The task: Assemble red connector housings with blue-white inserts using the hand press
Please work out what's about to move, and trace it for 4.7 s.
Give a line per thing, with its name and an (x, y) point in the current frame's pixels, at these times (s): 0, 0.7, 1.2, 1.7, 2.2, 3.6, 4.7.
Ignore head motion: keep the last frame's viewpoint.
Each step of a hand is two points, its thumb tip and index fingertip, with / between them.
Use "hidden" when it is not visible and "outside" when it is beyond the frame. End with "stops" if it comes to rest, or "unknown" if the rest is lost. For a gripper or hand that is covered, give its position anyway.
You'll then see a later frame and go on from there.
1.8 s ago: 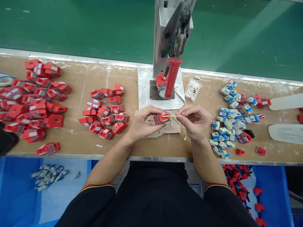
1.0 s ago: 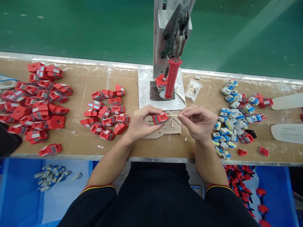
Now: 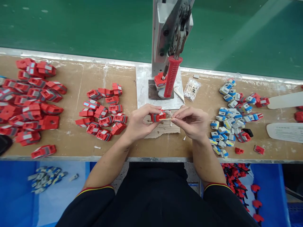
cotton swab: (169, 119) (177, 116) (174, 118) stops
red connector housing: (158, 116) (157, 115) (153, 111) (154, 113) (155, 116) (160, 123) (165, 128)
blue-white insert: hidden hidden hidden (212, 121) (196, 114) (170, 120) (167, 140)
left hand: (163, 120)/(162, 115) (162, 119)/(162, 115) (158, 117)/(154, 106) (160, 119)/(156, 108) (158, 124)/(159, 107) (161, 123)/(166, 122) (170, 151)/(168, 120)
right hand: (168, 120)/(174, 122) (177, 117)/(181, 120) (265, 112)/(253, 114) (208, 126)/(210, 119) (201, 123)/(196, 104) (166, 125)/(166, 117) (172, 148)/(167, 120)

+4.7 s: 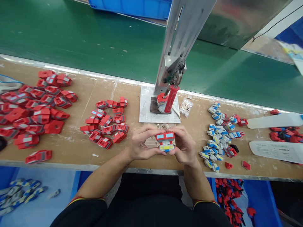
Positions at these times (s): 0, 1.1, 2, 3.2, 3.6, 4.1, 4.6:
red-handled press lever: (171, 100) hidden outside stops
red housing with blue-white insert fitted: (162, 98) (162, 98) (163, 99) (166, 97) (181, 109) (203, 122) (223, 116)
red connector housing: (165, 137) (152, 109) (152, 110) (152, 111) (154, 113) (162, 118) (155, 111)
blue-white insert: (166, 147) (155, 115) (154, 115) (153, 117) (155, 120) (161, 126) (154, 119)
left hand: (168, 157)/(168, 130) (154, 120)/(155, 112) (152, 120)/(154, 112) (152, 122)/(153, 113) (157, 126)/(156, 112) (162, 132)/(164, 116) (156, 124)/(158, 109)

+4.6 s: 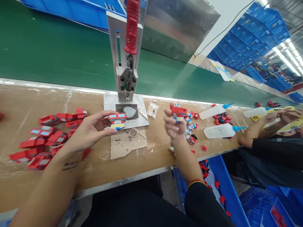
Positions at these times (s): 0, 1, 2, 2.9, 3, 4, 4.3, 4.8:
red-handled press lever: (132, 22) (133, 11) (134, 109) (131, 104) stops
red housing with blue-white insert fitted: (178, 113) (168, 98) stops
red connector housing: (117, 117) (126, 102) (125, 104) stops
red connector housing: hidden hidden hidden hidden hidden (80, 104) (107, 118) (113, 127)
left hand: (120, 129)/(120, 115) (128, 109)/(127, 99) (129, 110)/(130, 100) (127, 109)/(130, 102) (128, 109)/(130, 102) (87, 110)/(88, 102) (103, 121)/(102, 111) (116, 132)/(114, 121)
right hand: (177, 112)/(168, 103) (125, 1)/outside (141, 117)/(127, 119) (118, 101)/(128, 109) unknown

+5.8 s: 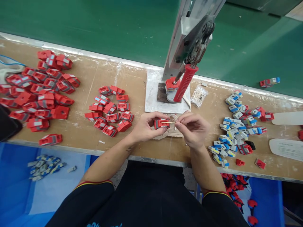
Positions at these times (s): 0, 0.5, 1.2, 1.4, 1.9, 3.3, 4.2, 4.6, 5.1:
cotton swab: (170, 123) (171, 122) (178, 120) (177, 121) (167, 125) (175, 123) (170, 124) (177, 121) (181, 114)
red connector housing: (161, 124) (161, 123) (157, 117) (156, 115) (155, 124) (155, 124) (156, 125) (155, 124) (151, 118)
left hand: (168, 129)/(169, 121) (167, 129)/(169, 120) (164, 123)/(161, 109) (162, 119)/(157, 110) (157, 102)/(163, 125) (155, 102)/(163, 127) (157, 101)/(162, 126) (155, 101)/(163, 127) (154, 101)/(161, 117)
right hand: (175, 122)/(179, 126) (173, 122)/(179, 126) (176, 119)/(177, 122) (173, 119)/(174, 122) (171, 126)/(176, 129) (177, 123)/(183, 128) (171, 123)/(177, 129) (179, 122)/(184, 127) (182, 115)/(183, 117)

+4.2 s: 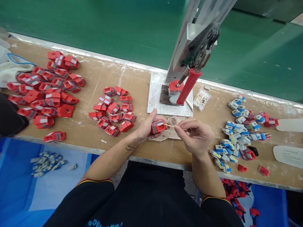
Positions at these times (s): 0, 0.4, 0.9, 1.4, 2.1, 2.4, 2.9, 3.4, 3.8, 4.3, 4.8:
cotton swab: (172, 126) (179, 124) (182, 117) (182, 120) (181, 124) (180, 125) (180, 125) (180, 125) (180, 125) (180, 125) hidden
red connector housing: (159, 127) (157, 126) (154, 119) (131, 104) (130, 105) (133, 105) (140, 106) (149, 108) (157, 110) (164, 122) (166, 122)
blue-white insert: hidden hidden hidden hidden hidden hidden hidden hidden (219, 147) (214, 136) (189, 131)
left hand: (160, 103)/(164, 128) (158, 102)/(165, 129) (157, 103)/(164, 119) (124, 87)/(138, 100) (125, 87)/(136, 101) (129, 89)/(140, 101) (137, 92)/(148, 99) (146, 104)/(152, 95) (158, 117)/(158, 101) (169, 130)/(170, 116) (169, 130)/(171, 116)
right hand: (174, 125)/(179, 131) (181, 125)/(187, 130) (184, 118)/(185, 120) (169, 126)/(167, 132) (174, 121)/(174, 126) (192, 126)/(193, 129) (209, 124)/(208, 121) (227, 153)/(223, 149) (220, 147)/(214, 143) (219, 144)/(219, 132) (187, 137)/(191, 125)

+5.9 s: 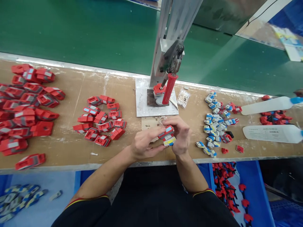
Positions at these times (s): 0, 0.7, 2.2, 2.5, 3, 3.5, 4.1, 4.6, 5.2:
red connector housing: (159, 90) (159, 90) (159, 90) (160, 88) (198, 112) (210, 105) (188, 77) (199, 75) hidden
blue-white insert: hidden hidden hidden hidden (205, 124) (214, 116) (193, 71) (216, 72) (216, 72)
red connector housing: (166, 132) (168, 134) (147, 102) (148, 101) (152, 121) (150, 125) (122, 120) (142, 88) (143, 89)
blue-white insert: (169, 141) (171, 144) hidden hidden (152, 130) (149, 134) (130, 126) hidden hidden
left hand: (167, 145)/(167, 126) (170, 151)/(166, 129) (149, 111)/(153, 104) (150, 111)/(152, 104) (156, 132)/(158, 120) (150, 135)/(154, 123) (130, 123)/(121, 116) (148, 98)/(148, 82) (147, 96)/(148, 83)
right hand: (189, 128)/(163, 124) (187, 126)/(168, 130) (208, 66)/(204, 57) (161, 95)/(159, 85) (196, 114)/(185, 103) (208, 109)/(198, 97) (190, 73)/(188, 65) (160, 88)/(156, 85) (183, 75)/(183, 69)

